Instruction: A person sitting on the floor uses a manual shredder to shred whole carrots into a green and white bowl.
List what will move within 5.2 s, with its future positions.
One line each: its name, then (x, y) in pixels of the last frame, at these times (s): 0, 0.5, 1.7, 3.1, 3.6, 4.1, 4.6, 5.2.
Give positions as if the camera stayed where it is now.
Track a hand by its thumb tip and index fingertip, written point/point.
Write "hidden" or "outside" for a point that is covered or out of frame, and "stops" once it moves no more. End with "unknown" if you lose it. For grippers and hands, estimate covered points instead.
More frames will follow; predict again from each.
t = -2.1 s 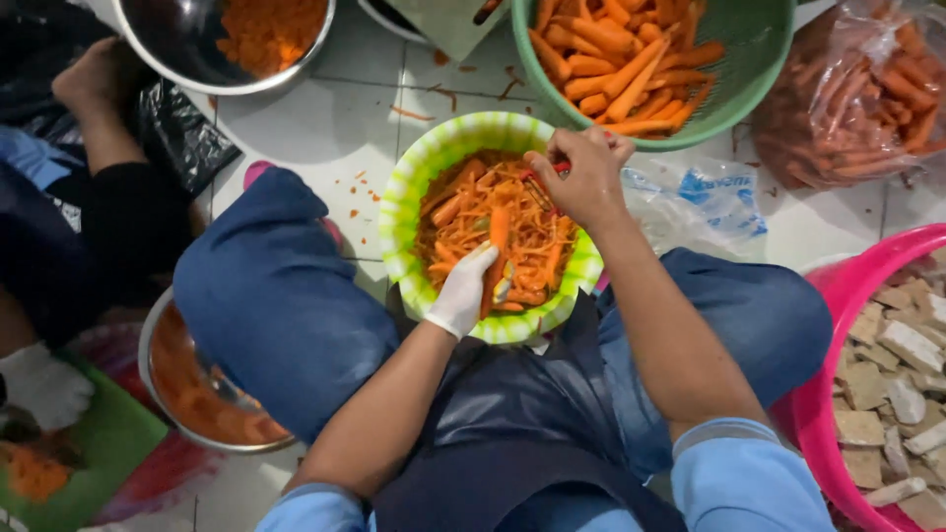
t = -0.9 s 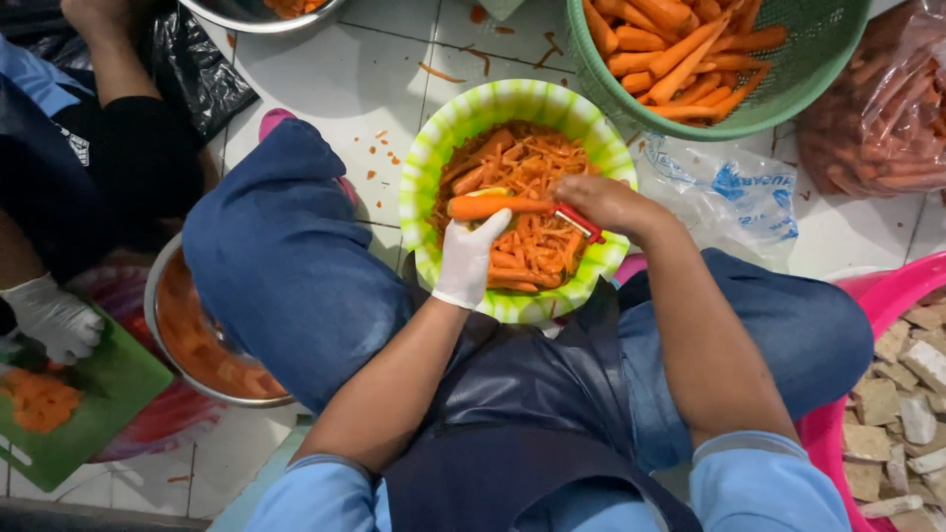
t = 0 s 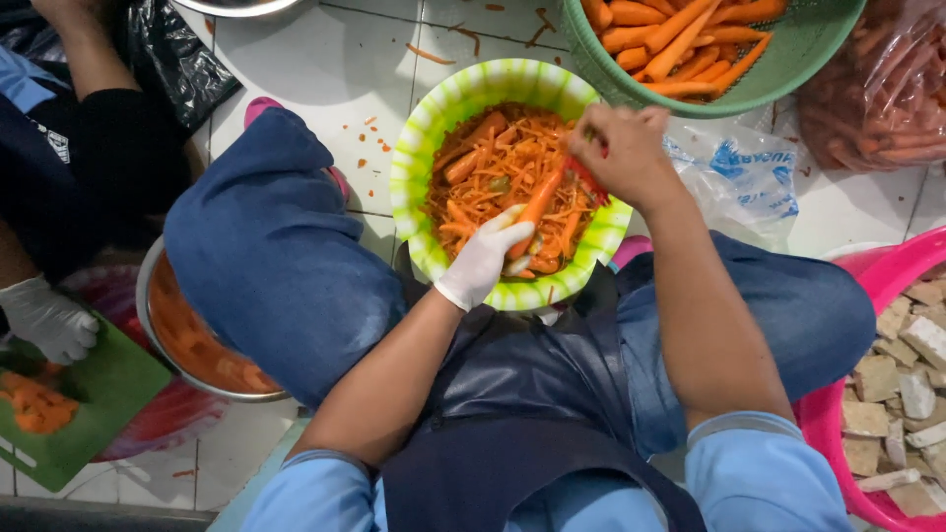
red handheld peeler: (590, 177) (590, 133) (559, 159) (558, 168) (628, 120) (615, 188) (577, 154) (581, 149)
tapered carrot: (538, 205) (526, 202) (513, 211) (512, 215) (518, 176) (497, 186) (509, 187) (519, 193)
left hand: (528, 227)/(534, 208) (516, 225)/(530, 207) (509, 223)/(516, 203) (520, 225)/(525, 216) (508, 217)/(511, 203) (502, 220)/(501, 204) (503, 214)/(508, 206) (515, 215)/(521, 205)
right hand: (567, 141)/(587, 142) (512, 150)/(566, 152) (511, 157)/(559, 165) (487, 193)/(542, 181) (577, 101)/(618, 125) (557, 195)/(572, 208) (561, 146)/(572, 153) (547, 148)/(578, 148)

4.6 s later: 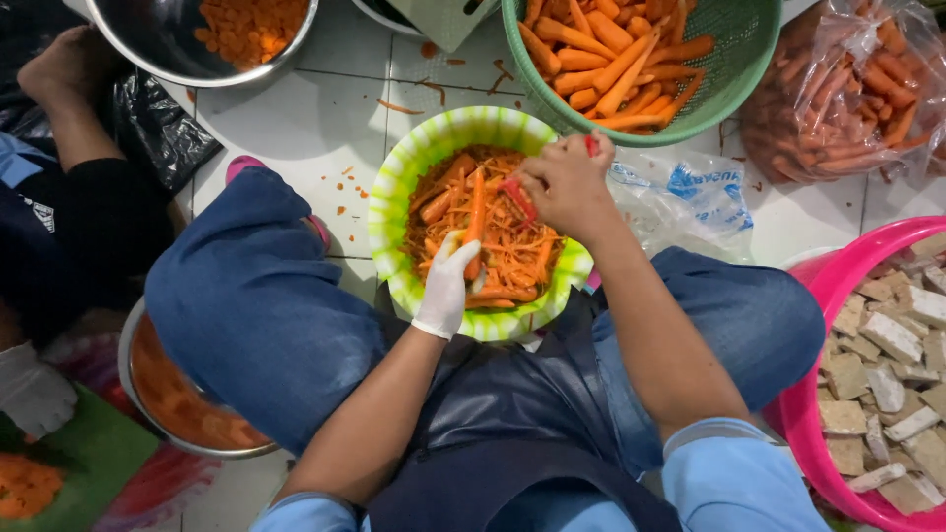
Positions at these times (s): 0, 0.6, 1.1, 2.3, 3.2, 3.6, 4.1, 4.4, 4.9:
red handheld peeler: (535, 183) (536, 180) (575, 156) (509, 199) (588, 150) (536, 184) (579, 160) (579, 188) (542, 172)
tapered carrot: (476, 219) (486, 223) (494, 224) (476, 241) (505, 228) (491, 240) (483, 207) (478, 208) (488, 227)
left hand: (472, 244)/(477, 236) (484, 244)/(489, 234) (488, 257)/(488, 236) (486, 254)/(489, 244) (499, 266)/(496, 237) (488, 255)/(494, 242) (473, 241)/(482, 235) (478, 243)/(479, 228) (485, 250)/(492, 232)
right hand: (520, 177)/(531, 183) (504, 181)/(533, 179) (530, 152)/(571, 154) (459, 230)/(495, 209) (531, 164)/(567, 156) (486, 206)/(515, 195) (532, 158)/(567, 162) (534, 189)/(563, 194) (491, 180)/(526, 176)

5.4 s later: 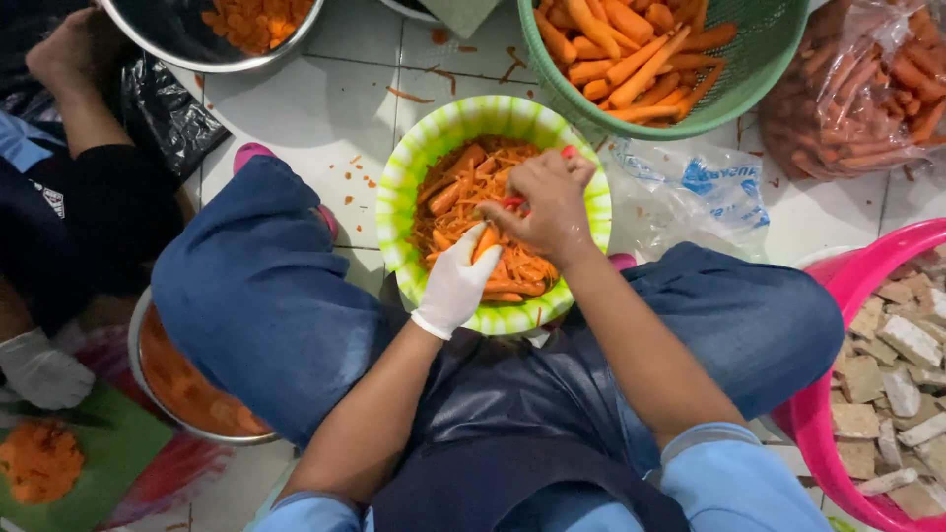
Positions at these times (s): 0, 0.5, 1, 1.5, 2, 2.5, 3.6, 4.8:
red handheld peeler: (528, 191) (573, 202) (538, 217) (532, 263) (523, 252) (562, 207) (583, 220) (546, 191)
tapered carrot: (489, 236) (493, 205) (511, 202) hidden hidden hidden hidden hidden
long thick carrot: hidden hidden hidden hidden (513, 200) (516, 212) (494, 201) (516, 236)
left hand: (498, 253)/(489, 231) (486, 232)/(491, 219) (487, 240)/(494, 226) (465, 222)/(467, 204) (470, 227)/(465, 209) (506, 245)/(508, 240) (475, 234)/(495, 230) (501, 236)/(520, 230)
right hand: (472, 206)/(514, 201) (532, 209)/(554, 202) (522, 175)/(513, 182) (516, 223)/(511, 218) (511, 225)/(529, 221) (540, 174)/(570, 188) (527, 199)/(553, 212) (514, 218)/(537, 195)

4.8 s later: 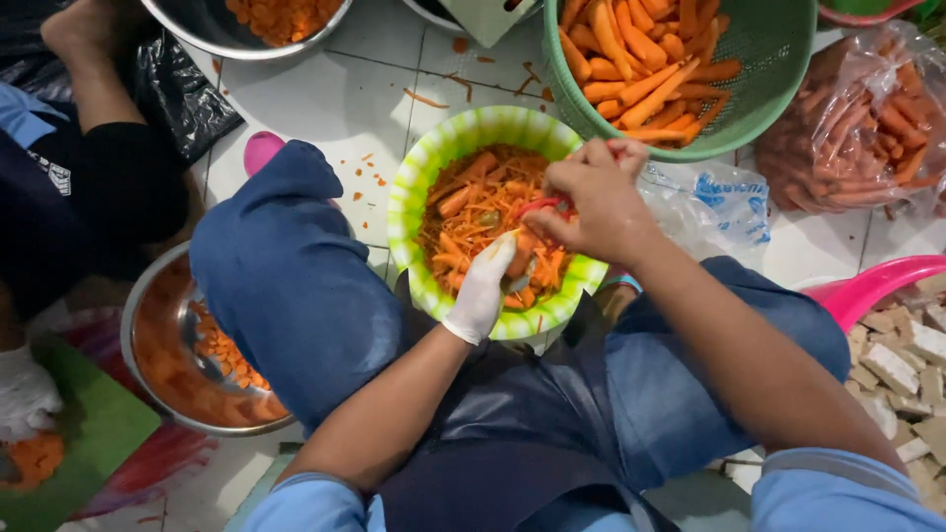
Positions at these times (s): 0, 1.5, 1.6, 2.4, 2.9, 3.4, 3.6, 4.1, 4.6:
red handheld peeler: (562, 197) (572, 170) (612, 134) (559, 194) (635, 150) (674, 115) (651, 124) (637, 117) (590, 161)
long thick carrot: (526, 239) (532, 231) (547, 222) (525, 246) (545, 217) (556, 215) (548, 210) (555, 219) (534, 232)
left hand: (512, 238)/(529, 234) (523, 247)/(527, 225) (516, 259)/(529, 230) (532, 266)/(542, 240) (534, 272)/(537, 235) (543, 275)/(539, 237) (530, 260)/(536, 227) (541, 274)/(541, 231) (534, 268)/(529, 228)
right hand: (529, 220)/(552, 199) (527, 195)/(560, 176) (565, 153)/(604, 147) (522, 226)/(550, 205) (585, 157)/(619, 160) (616, 120)/(654, 109) (596, 131)/(633, 143) (583, 137)/(625, 131) (541, 192)/(570, 173)

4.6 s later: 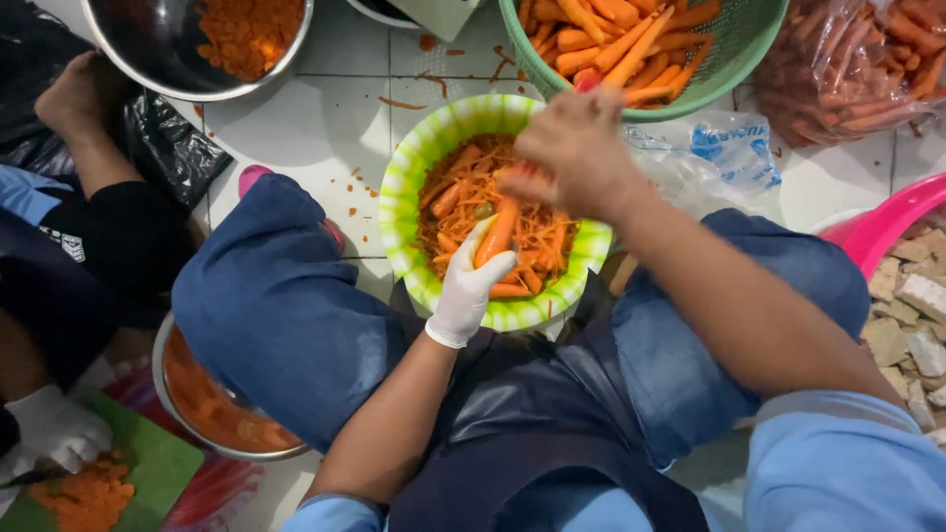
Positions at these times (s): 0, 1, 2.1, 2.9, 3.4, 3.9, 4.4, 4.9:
red handheld peeler: (544, 145) (604, 90) (540, 147) (559, 128) (520, 182) (593, 108) (598, 76) (549, 263)
long thick carrot: (504, 225) (519, 202) (500, 233) (510, 227) (502, 206) (505, 191) (517, 201) (462, 181)
left hand: (508, 262)/(500, 221) (510, 273)/(506, 222) (510, 275)/(502, 220) (515, 272)/(507, 228) (515, 265)/(501, 228) (509, 259)/(501, 227) (522, 261)/(509, 241) (484, 229)/(473, 206)
right hand: (498, 185)/(528, 159) (563, 90)/(596, 84) (491, 188)/(525, 168) (505, 158)/(551, 148) (481, 225)/(507, 204) (536, 125)/(578, 119) (528, 107)/(576, 93) (517, 246)/(509, 232)

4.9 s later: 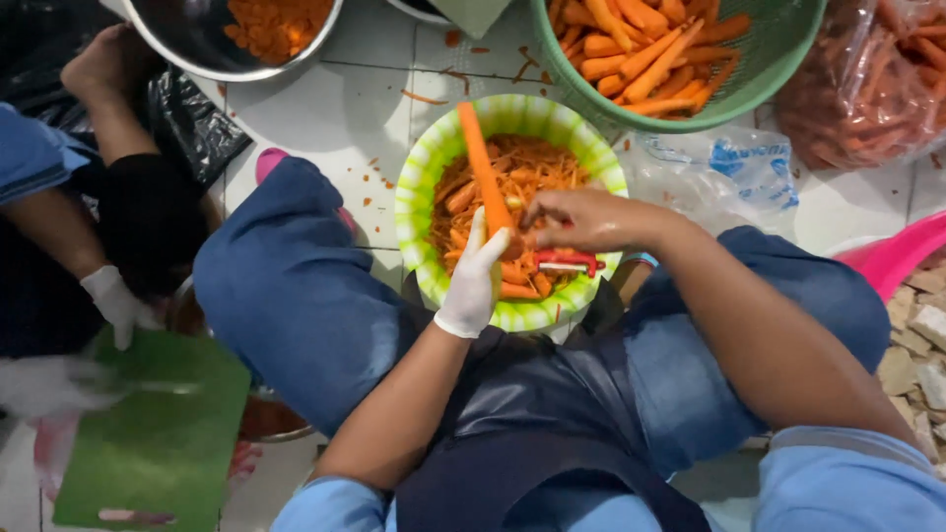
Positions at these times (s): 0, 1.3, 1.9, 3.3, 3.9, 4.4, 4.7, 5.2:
red handheld peeler: (568, 262) (544, 171) (568, 135) (544, 174) (576, 144) (571, 136) (568, 136) (544, 175)
long thick carrot: (485, 174) (518, 231) (525, 216) (517, 228) (516, 213) (518, 216) (522, 214) (515, 230)
left hand: (504, 224)/(493, 200) (525, 244)/(529, 239) (517, 252)/(527, 237) (521, 248)/(515, 233) (519, 247)/(521, 240) (519, 253)/(515, 241) (519, 253)/(506, 234) (519, 242)/(514, 241)
right hand: (537, 242)/(529, 228) (499, 217)/(541, 183) (524, 162)/(561, 143) (497, 205)/(536, 182) (521, 161)/(564, 146) (516, 159)/(555, 144) (513, 158)/(550, 140) (488, 209)/(532, 184)

